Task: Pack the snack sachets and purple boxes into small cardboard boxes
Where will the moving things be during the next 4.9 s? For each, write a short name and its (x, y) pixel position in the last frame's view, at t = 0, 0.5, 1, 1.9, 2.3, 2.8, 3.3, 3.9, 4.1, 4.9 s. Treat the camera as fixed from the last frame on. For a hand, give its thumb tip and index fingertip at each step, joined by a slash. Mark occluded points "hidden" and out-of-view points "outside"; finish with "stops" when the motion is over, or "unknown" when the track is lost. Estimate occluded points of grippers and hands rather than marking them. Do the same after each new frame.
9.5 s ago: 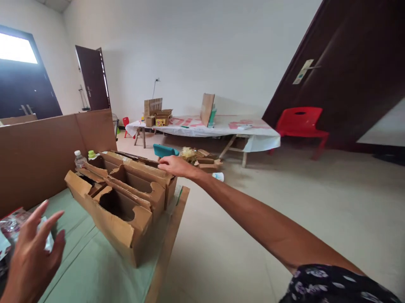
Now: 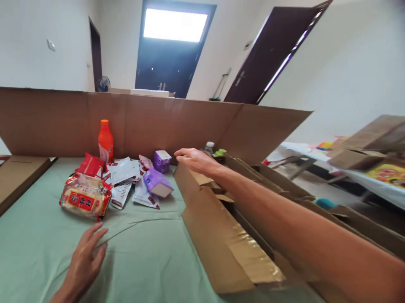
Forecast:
small cardboard box with clear tape: (228, 244) (228, 244) (216, 225) (111, 282) (109, 278) (114, 269) (114, 296) (123, 296) (116, 272) (114, 266)
red and clear rice cracker bag: (86, 195) (86, 195) (86, 195) (86, 195) (86, 195) (88, 201) (96, 236) (104, 259) (103, 277) (114, 271)
left hand: (104, 243)/(109, 231) (83, 210)/(81, 201) (94, 221)/(91, 210) outside outside/(59, 287) outside/(53, 296) outside outside outside unknown
right hand: (177, 160)/(171, 160) (98, 226)/(98, 212) (232, 236)/(233, 219) outside (157, 279)/(158, 279) (100, 192)/(101, 191) (149, 256)/(139, 265) (142, 257)/(148, 277) (135, 274)/(137, 286) (163, 288)/(148, 277)

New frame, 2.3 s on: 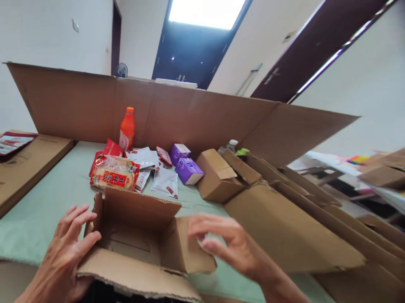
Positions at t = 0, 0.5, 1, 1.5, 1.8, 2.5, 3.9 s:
small cardboard box with clear tape: (139, 240) (143, 235) (145, 254) (155, 254) (147, 236) (147, 230) (134, 231)
red and clear rice cracker bag: (115, 173) (114, 178) (149, 196) (144, 221) (134, 239) (148, 234) hidden
left hand: (93, 254)/(104, 238) (84, 255)/(98, 244) (90, 253)/(101, 254) (90, 258)/(103, 256) (98, 254)/(108, 253) unknown
right hand: (198, 238)/(192, 242) (123, 172)/(124, 171) (193, 220)/(186, 224) (177, 224)/(181, 240) (162, 241)/(162, 251) (194, 250)/(180, 241) (178, 246)/(158, 228)

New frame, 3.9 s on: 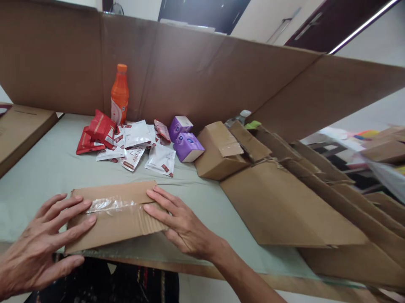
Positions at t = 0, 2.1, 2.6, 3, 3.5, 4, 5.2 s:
small cardboard box with clear tape: (116, 216) hidden (25, 98) stops
small plain cardboard box: (285, 205) (285, 205) (285, 205) (283, 192) (188, 217) (127, 194) (129, 200)
right hand: (164, 229)/(144, 211) (109, 183)/(105, 175) unknown

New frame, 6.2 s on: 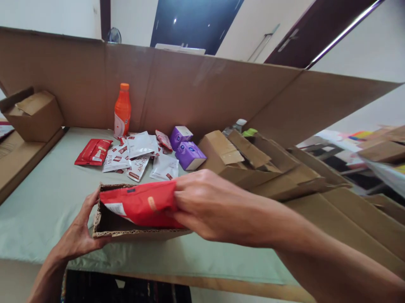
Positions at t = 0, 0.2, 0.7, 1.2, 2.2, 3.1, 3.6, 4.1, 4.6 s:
small plain cardboard box: (139, 217) (137, 212) (153, 214) (152, 218) (149, 222) (154, 221) (153, 219) (152, 225) (149, 222)
red snack pouch: (144, 205) (135, 209) (136, 222) (164, 233) stops
white snack sachet: (140, 145) (140, 145) (140, 145) (141, 142) (163, 205) (155, 221) stops
white snack sachet: hidden hidden hidden hidden (147, 142) (147, 142) (141, 145) (298, 213) (137, 208)
left hand: (112, 231)/(101, 187) (115, 233)/(105, 187) (120, 242)/(136, 209) (132, 231)/(137, 231) (127, 243)/(140, 245) (130, 240)/(138, 246) (130, 236)/(136, 236) (130, 244)/(133, 249) (126, 245)/(139, 249)
right hand: (171, 208)/(179, 220) (164, 214)/(167, 222) (150, 232)/(147, 234) (151, 139)/(154, 142) (207, 210)/(193, 215) (178, 137)/(178, 131) (145, 133)/(146, 134) (257, 218)/(245, 222) (164, 215)/(154, 218)

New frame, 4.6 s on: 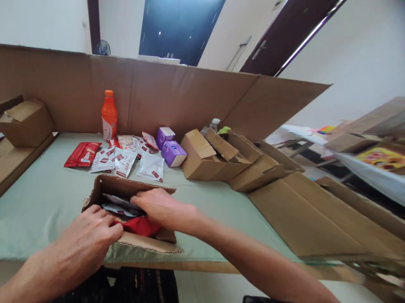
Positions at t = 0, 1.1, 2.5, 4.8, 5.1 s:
small plain cardboard box: (132, 215) (136, 214) (103, 207) hidden hidden
small cardboard box with taped flap: (201, 155) (201, 155) (201, 155) (244, 205) (172, 205)
left hand: (108, 234)/(120, 237) (99, 206)/(104, 187) (75, 237)/(76, 211) (127, 219)/(131, 203) (134, 214)/(133, 183)
right hand: (144, 206)/(136, 211) (168, 238)/(151, 204) (134, 201)/(115, 189) (297, 208)/(283, 203) (222, 236)/(206, 232)

